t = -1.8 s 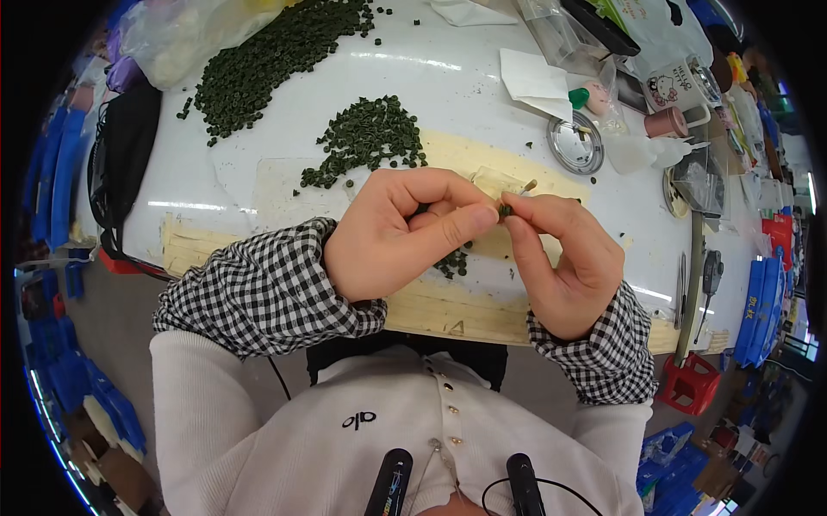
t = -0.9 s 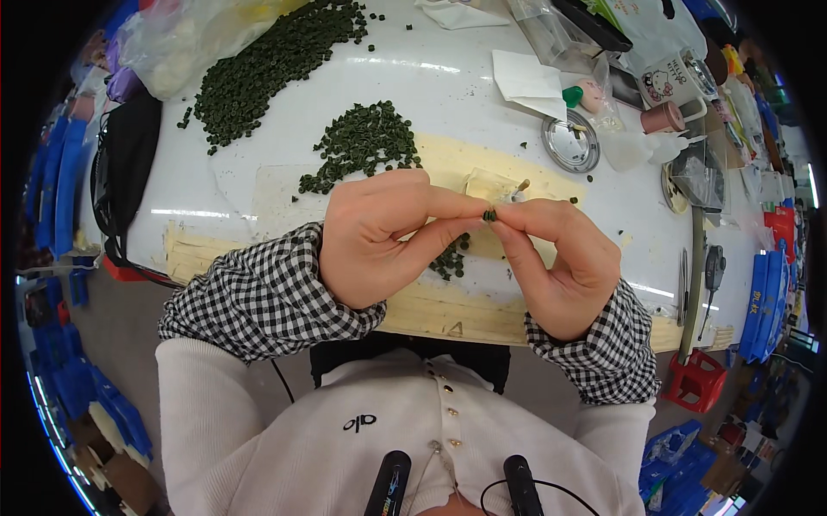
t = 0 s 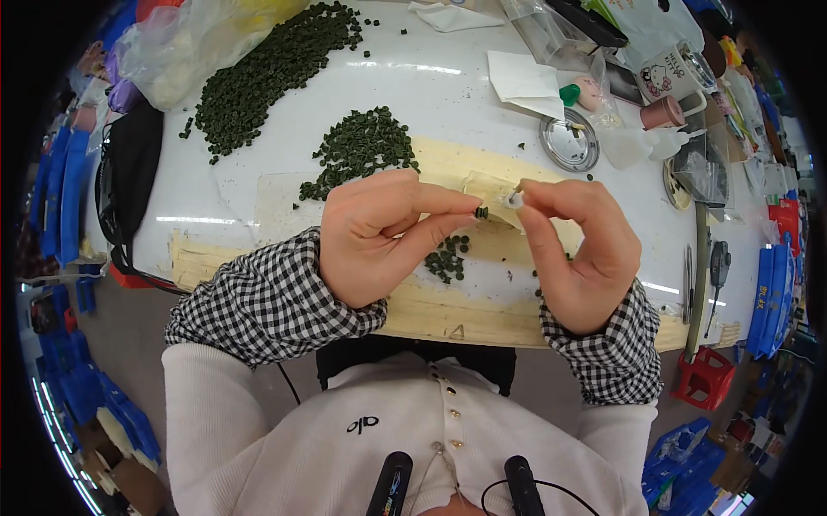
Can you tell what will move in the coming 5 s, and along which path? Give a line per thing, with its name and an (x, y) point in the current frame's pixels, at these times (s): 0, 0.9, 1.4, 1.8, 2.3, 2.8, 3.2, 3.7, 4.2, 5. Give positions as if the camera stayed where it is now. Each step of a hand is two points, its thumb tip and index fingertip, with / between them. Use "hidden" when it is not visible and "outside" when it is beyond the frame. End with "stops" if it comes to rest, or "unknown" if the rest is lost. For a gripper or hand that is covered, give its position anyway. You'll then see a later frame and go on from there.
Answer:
needle applicator with tan handle: (519, 190) (537, 224) (528, 227) (522, 191) stops
small dark green piece: (481, 212) (489, 233) (490, 234) (488, 233) (477, 201) (475, 211) (476, 213) (480, 215) (479, 210) (471, 243)
left hand: (451, 223)/(469, 201) (460, 239)/(481, 223) (463, 240)/(480, 225) (458, 239)/(480, 222) (446, 212)/(464, 189) (445, 221)/(465, 201) (448, 223)/(468, 203) (448, 221)/(470, 199) (447, 223)/(470, 199) (450, 242)/(459, 230)
right hand: (522, 215)/(530, 189) (561, 218)/(547, 202) (545, 219)/(537, 208) (537, 190)/(546, 183) (521, 235)/(512, 198) (500, 248)/(483, 207) (500, 248)/(485, 210) (501, 249)/(484, 204) (498, 247)/(483, 202) unknown

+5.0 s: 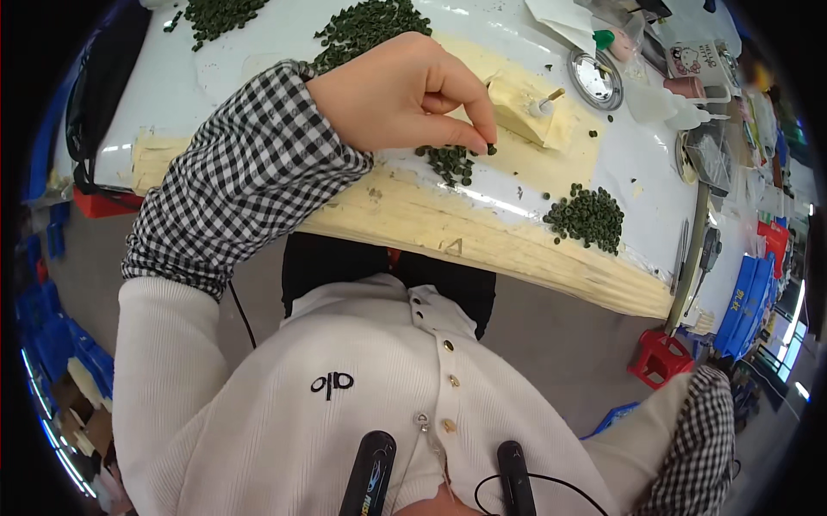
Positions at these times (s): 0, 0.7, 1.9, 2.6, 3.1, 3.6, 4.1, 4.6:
left hand: (467, 145)/(479, 134) (467, 160)/(476, 151) (455, 159)/(461, 148) outside (433, 74)/(451, 76) (454, 111)/(488, 124) (509, 121)/(534, 135) (482, 102)/(513, 104)

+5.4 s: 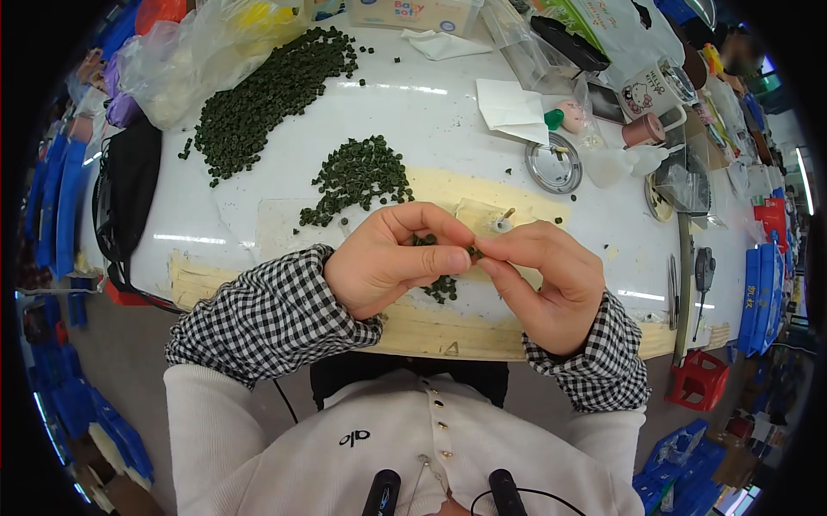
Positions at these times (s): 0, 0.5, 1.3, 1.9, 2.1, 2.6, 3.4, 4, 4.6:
small dark green piece: (473, 250) (475, 254) (476, 264) (482, 252) (480, 249) (478, 253) (469, 228) stops
left hand: (455, 259)/(463, 241) (461, 270)/(457, 251) (463, 280)/(460, 262) (455, 269)/(468, 245) (453, 262)/(467, 241) (449, 260)/(468, 243) (443, 238)/(460, 218) stops
right hand: (493, 267)/(485, 240) (490, 266)/(484, 243) (490, 273)/(482, 249) (494, 268)/(490, 244) (494, 265)/(496, 245) (493, 265)/(490, 249) (491, 264)/(477, 228) (489, 264)/(473, 225) (496, 256)/(486, 220)

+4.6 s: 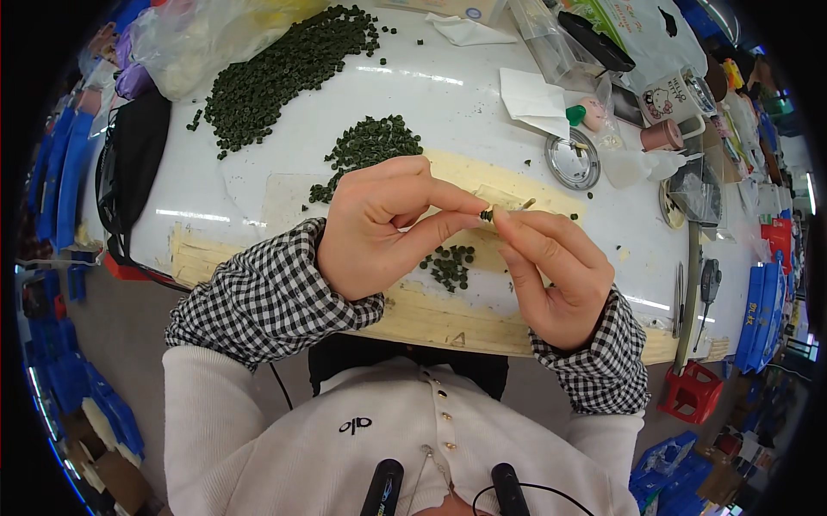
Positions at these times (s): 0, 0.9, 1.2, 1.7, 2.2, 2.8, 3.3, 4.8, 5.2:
needle applicator with tan handle: (527, 205) (549, 232) (527, 236) (531, 231) (528, 202) stops
small dark green piece: (487, 214) (490, 239) (487, 242) (488, 239) (483, 219) (484, 217) (487, 216) (486, 223) (486, 223)
left hand: (461, 221)/(477, 203) (464, 244)/(483, 227) (460, 246)/(481, 233) (460, 244)/(478, 231) (457, 228)/(472, 211) (453, 223)/(473, 208) (461, 225)/(476, 207) (460, 230)/(480, 210) (458, 231)/(479, 213)
right hand: (511, 245)/(506, 206) (565, 228)/(560, 214) (544, 230)/(534, 217) (553, 223)/(545, 213) (541, 206)/(547, 188) (503, 256)/(490, 214) (505, 255)/(493, 211) (506, 259)/(493, 225) unknown

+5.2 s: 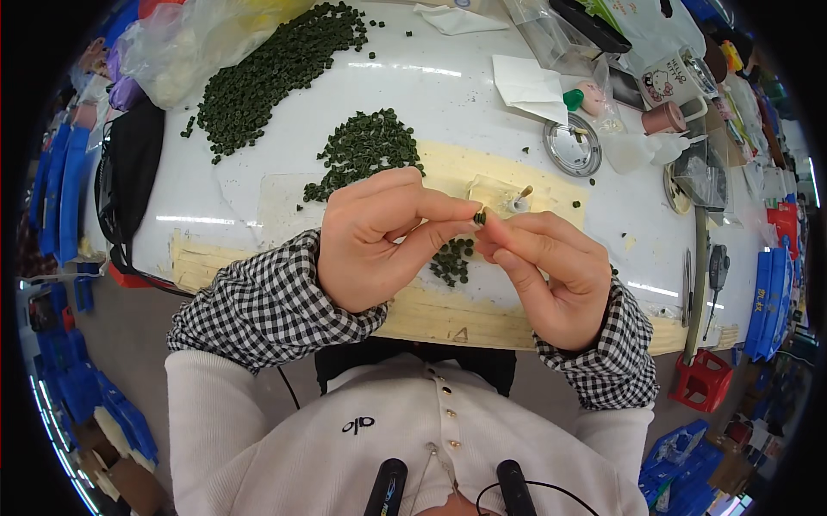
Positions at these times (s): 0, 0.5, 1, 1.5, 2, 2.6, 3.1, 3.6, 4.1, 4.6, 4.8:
small dark green piece: (479, 218) (478, 236) hidden hidden hidden hidden hidden hidden hidden hidden hidden
small dark green piece: hidden hidden hidden hidden hidden (499, 232) (499, 232) (498, 229) (485, 232) (474, 236) (474, 236)
left hand: (451, 227)/(471, 207) (457, 244)/(464, 229) (447, 242)/(449, 234) (420, 183)/(447, 176) (422, 157)/(457, 179) (439, 198)/(460, 203) (443, 202)/(465, 204) (440, 202)/(469, 198) (448, 215)/(466, 222) (453, 217)/(463, 236) (457, 221)/(460, 237)

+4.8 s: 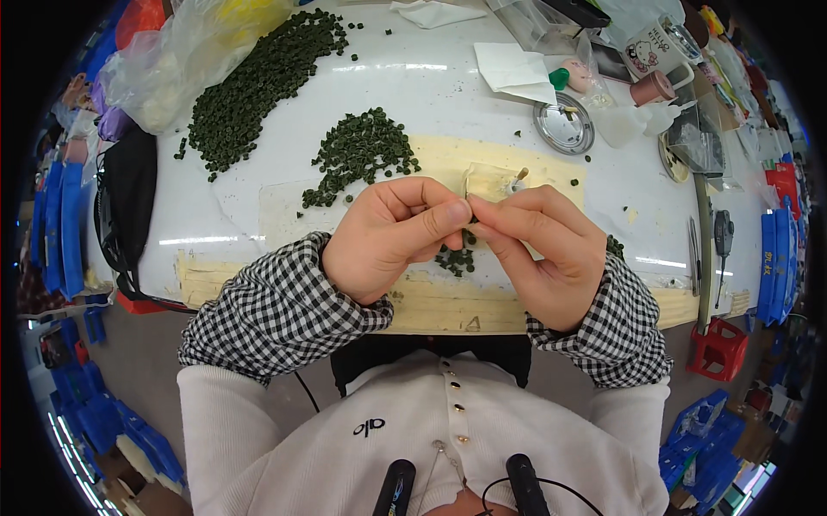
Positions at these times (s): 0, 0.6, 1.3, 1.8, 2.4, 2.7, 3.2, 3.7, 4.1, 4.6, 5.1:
needle applicator with tan handle: (521, 175) (521, 175) (521, 175) (521, 175) (521, 175) (518, 177) (562, 164) (534, 201) (533, 202) (520, 173) (520, 173)
small dark green piece: (473, 218) (479, 212) (467, 197) (468, 200) (464, 188) (468, 192) (476, 204) (487, 221) (488, 222) (479, 203) (472, 192)
left hand: (454, 205)/(460, 220) (457, 225)/(464, 206) (446, 212)/(455, 191) (444, 212)/(457, 192) (444, 206)/(453, 183) (444, 207)/(453, 187) (454, 218)/(463, 199) (466, 232)/(478, 212) (464, 235)/(478, 213) (454, 218)/(465, 197) (450, 208)/(459, 187)
right hand: (486, 236)/(477, 200) (494, 228)/(489, 200) (489, 241)/(471, 205) (488, 239)/(471, 208) (525, 203)/(527, 171) (530, 188)/(535, 174) (566, 173)/(569, 166) (544, 202)/(531, 191) (545, 199)/(535, 189) (539, 179)/(542, 158) (502, 240)/(475, 188)

